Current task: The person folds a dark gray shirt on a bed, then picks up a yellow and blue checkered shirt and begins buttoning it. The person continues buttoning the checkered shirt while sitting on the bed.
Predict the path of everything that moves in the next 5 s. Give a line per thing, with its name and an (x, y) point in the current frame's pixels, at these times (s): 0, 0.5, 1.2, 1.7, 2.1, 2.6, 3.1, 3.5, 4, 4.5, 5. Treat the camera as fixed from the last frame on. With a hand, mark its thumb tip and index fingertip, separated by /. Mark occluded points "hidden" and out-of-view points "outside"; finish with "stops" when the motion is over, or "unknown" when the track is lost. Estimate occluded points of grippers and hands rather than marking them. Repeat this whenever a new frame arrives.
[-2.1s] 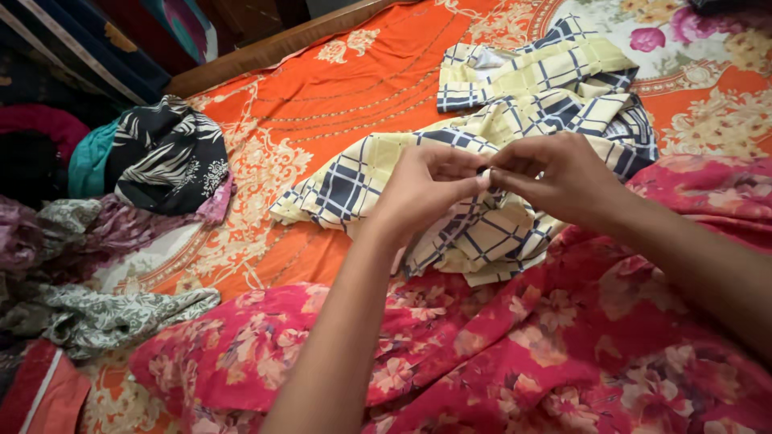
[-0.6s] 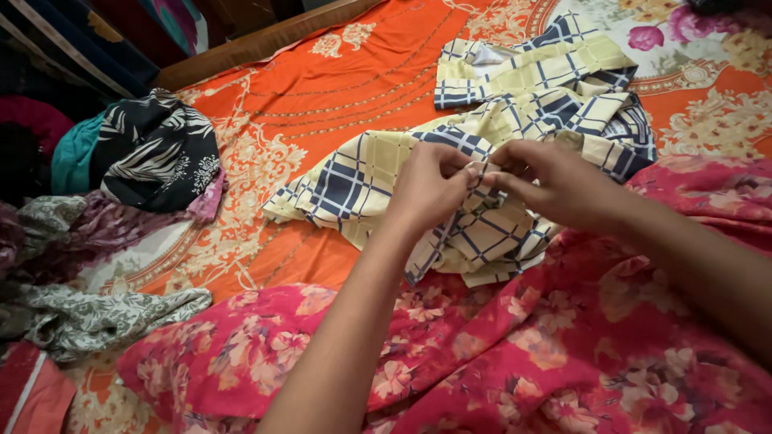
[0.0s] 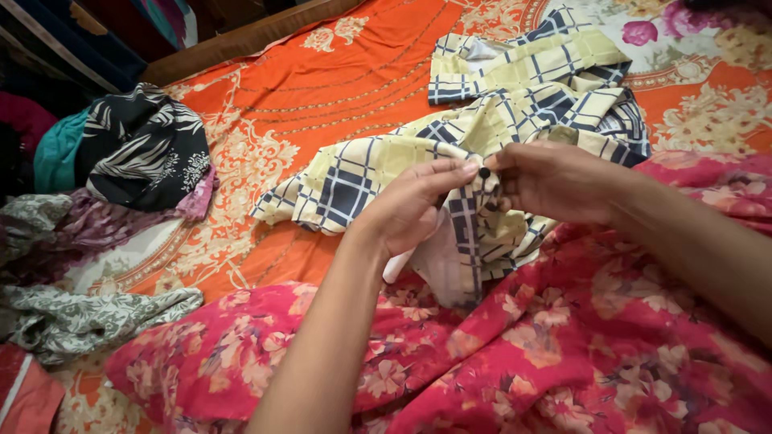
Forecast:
yellow and blue checkered shirt: (489, 139) (485, 134) (479, 153) (459, 146) (469, 151) (458, 152) (444, 151) (432, 145) (461, 180) (473, 146) (489, 153)
left hand: (465, 170)/(477, 172) (466, 170)/(464, 151) (399, 194)/(392, 190) (420, 213)/(427, 220) (426, 232)/(418, 214) (396, 200)/(395, 188) (442, 213)/(434, 207) (396, 178)/(396, 152) (440, 130)/(446, 115) (455, 159)/(457, 170) (458, 203)/(453, 230)
right hand: (494, 156)/(482, 173) (474, 193)/(472, 158) (504, 174)/(503, 136) (457, 205)/(453, 197) (510, 226)/(493, 217) (506, 207)/(498, 197) (503, 197)/(497, 188) (472, 177)/(462, 159) (487, 130)/(474, 109) (485, 187)/(480, 169) (481, 226)/(478, 216)

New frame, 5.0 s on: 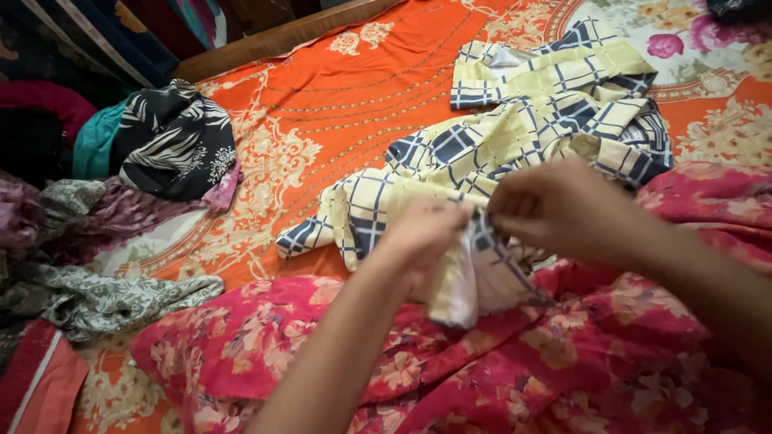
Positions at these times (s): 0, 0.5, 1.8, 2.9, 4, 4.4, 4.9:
yellow and blue checkered shirt: (501, 157) (467, 164) (491, 155) (479, 157) (476, 151) stops
left hand: (468, 204)/(464, 229) (337, 61)/(309, 65) (418, 225)/(418, 254) (424, 248)/(421, 236) (418, 193)/(406, 201) (411, 188)/(416, 205) (398, 197)/(394, 201)
right hand: (491, 224)/(488, 215) (398, 85)/(389, 77) (434, 238)/(433, 230) (441, 242)/(431, 236) (446, 192)/(447, 204) (434, 187)/(430, 194) (453, 197)/(447, 174)

